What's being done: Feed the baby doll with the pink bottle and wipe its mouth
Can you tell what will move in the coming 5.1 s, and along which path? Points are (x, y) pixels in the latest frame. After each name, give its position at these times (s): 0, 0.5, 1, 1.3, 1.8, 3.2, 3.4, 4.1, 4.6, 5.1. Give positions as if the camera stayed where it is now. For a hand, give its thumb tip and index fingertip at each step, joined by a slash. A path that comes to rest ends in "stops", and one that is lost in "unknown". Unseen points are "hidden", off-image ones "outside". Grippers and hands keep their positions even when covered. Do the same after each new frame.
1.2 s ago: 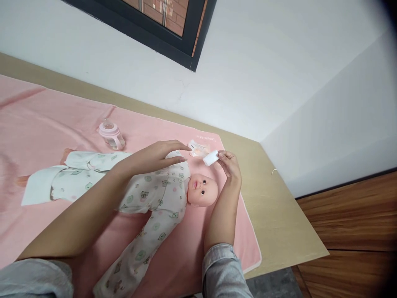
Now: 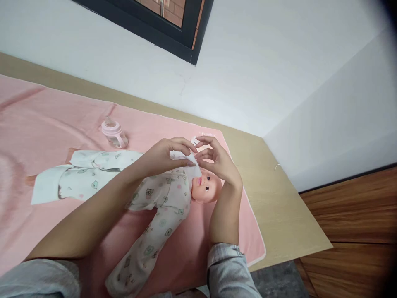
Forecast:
white folded tissue: (193, 165) (191, 179) (194, 185) (194, 182) (195, 179) (200, 175) (200, 175) (196, 180) (196, 177) (196, 176)
left hand: (195, 164)/(193, 164) (192, 176)/(193, 175) (191, 180)/(190, 187) (190, 178)/(193, 182) (192, 174)/(195, 179) (196, 174)/(201, 180) (194, 173)/(200, 178) (192, 178)/(196, 184) (192, 175)/(196, 180) (191, 172)/(200, 176)
right hand: (196, 164)/(197, 141) (214, 158)/(213, 146) (209, 156)/(207, 152) stops

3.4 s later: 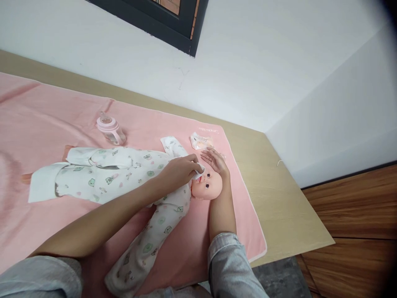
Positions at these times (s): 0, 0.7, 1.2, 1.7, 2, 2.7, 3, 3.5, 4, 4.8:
white folded tissue: (199, 172) (196, 177) (195, 174) (196, 173) (197, 174) (199, 175) (196, 173) (184, 150) (203, 143) (206, 141)
left hand: (193, 170)/(199, 175) (192, 175)/(196, 181) (191, 172)/(196, 177) (190, 169)/(199, 173) (191, 171)/(201, 176) (194, 172)/(203, 177) (192, 169)/(200, 173) (174, 149)/(182, 151) (150, 128)/(154, 117) (107, 132)/(95, 111)
right hand: (210, 151)/(208, 149) (210, 151)/(208, 149) (210, 151)/(208, 149) (210, 150)/(208, 149) (210, 150)/(208, 149) (210, 150)/(208, 149) (210, 150)/(208, 148) (204, 158)/(200, 158) (212, 149)/(206, 147) (209, 143)/(209, 135)

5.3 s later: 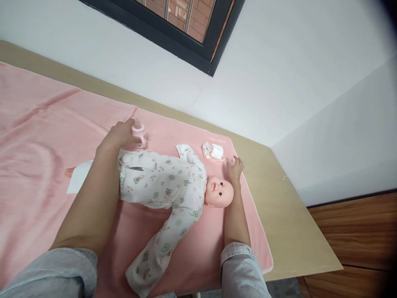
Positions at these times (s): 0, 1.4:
pink baby bottle: (139, 134) (201, 157)
clear bottle cap: (231, 162) (230, 152)
left hand: (143, 135)/(138, 126) (198, 166)/(208, 142)
right hand: (229, 163)/(234, 156) (220, 160)/(238, 137)

